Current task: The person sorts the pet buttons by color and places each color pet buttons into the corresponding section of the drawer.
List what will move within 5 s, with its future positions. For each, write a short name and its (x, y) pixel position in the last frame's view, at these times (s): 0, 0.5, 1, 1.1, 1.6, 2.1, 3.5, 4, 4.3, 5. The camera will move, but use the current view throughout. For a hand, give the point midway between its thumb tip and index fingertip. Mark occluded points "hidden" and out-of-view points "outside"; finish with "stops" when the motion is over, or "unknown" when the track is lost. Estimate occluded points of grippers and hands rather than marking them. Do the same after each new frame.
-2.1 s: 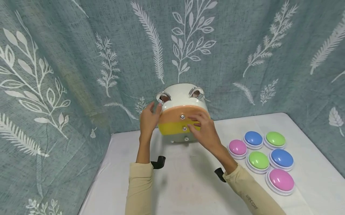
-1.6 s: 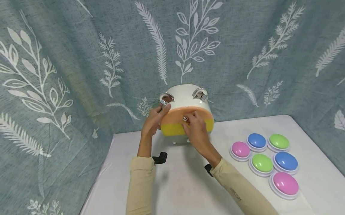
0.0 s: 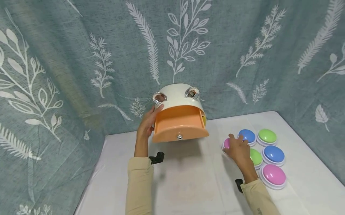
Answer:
pink pet button: (230, 145) (230, 145) (222, 120) (215, 116) (169, 120) (162, 125) (168, 128) stops
pink pet button: (273, 176) (273, 176) (273, 176) (273, 176) (273, 176) (273, 176) (272, 173) (272, 173) (272, 165) (230, 128)
right hand: (219, 141) (219, 143) (212, 119) (206, 115) (162, 118) (158, 124) (259, 169) (258, 169) (258, 160) (218, 125)

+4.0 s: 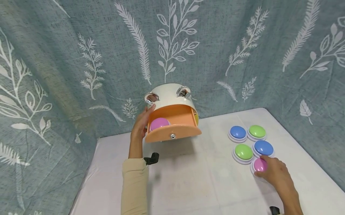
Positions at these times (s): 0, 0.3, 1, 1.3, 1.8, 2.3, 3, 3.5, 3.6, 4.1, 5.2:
orange drawer: (172, 124) (172, 124) (172, 124) (172, 124) (172, 124) (172, 124) (172, 125) (171, 119) (171, 117) (170, 114) (172, 113)
yellow drawer: (197, 119) (197, 119) (197, 119) (197, 119) (197, 119) (197, 119) (197, 119) (197, 119) (197, 119) (197, 119) (173, 126)
pink pet button: (261, 166) (260, 158) (218, 124) (191, 112) (182, 115) (180, 121) (180, 117) (180, 117) hidden hidden hidden
left hand: (144, 106) (144, 106) (144, 106) (144, 106) (143, 106) (143, 106) (143, 106) (143, 106) (143, 106) (143, 106) (147, 112)
right hand: (249, 164) (248, 155) (208, 123) (183, 112) (172, 116) (174, 120) (165, 137) (163, 123) (163, 121) (163, 117) (164, 127)

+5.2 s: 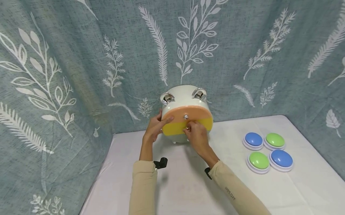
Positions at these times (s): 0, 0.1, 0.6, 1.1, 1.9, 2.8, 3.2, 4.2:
yellow drawer: (187, 127) (186, 127) (187, 129) (187, 131) (187, 135) stops
blue pet button: (253, 140) (253, 140) (253, 140) (253, 140) (253, 140) (253, 140) (252, 139) (243, 125)

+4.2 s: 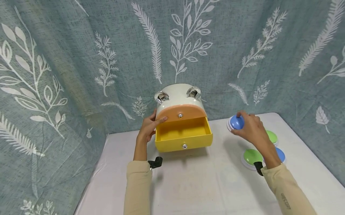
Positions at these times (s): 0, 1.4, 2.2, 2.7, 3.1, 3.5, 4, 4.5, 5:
blue pet button: (236, 123) (167, 134) (169, 136) stops
blue pet button: (279, 155) (279, 155) (279, 155) (272, 155) (271, 155) (273, 154) (249, 139) (204, 124) (194, 129)
right hand: (225, 124) (161, 134) (206, 126) (260, 152) (260, 153) (263, 153) (238, 137) (195, 122) (184, 130)

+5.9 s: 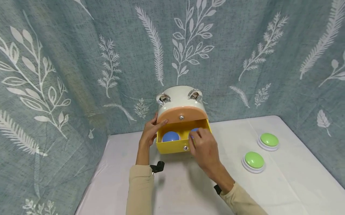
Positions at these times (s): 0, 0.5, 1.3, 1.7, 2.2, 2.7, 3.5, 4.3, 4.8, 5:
yellow drawer: (184, 136) (184, 136) (183, 134) (183, 130) (182, 128) stops
right hand: (182, 136) (175, 148) (177, 143) (177, 135) (175, 132) (175, 131) (174, 129) (177, 139) (177, 140) (177, 144)

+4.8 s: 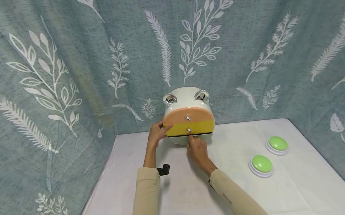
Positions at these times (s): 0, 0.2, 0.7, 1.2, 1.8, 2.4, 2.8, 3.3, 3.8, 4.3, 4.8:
gray-green drawer: (188, 139) (189, 141) (190, 145) (191, 147) stops
green pet button: (261, 165) (261, 165) (261, 165) (261, 165) (258, 162) (254, 159) (226, 142) (191, 142) (183, 145) (189, 146) (190, 146)
right hand: (183, 141) (183, 145) (184, 153) (184, 156) (233, 147) (241, 155) (214, 140) (184, 141) (177, 146) (186, 143) (238, 134)

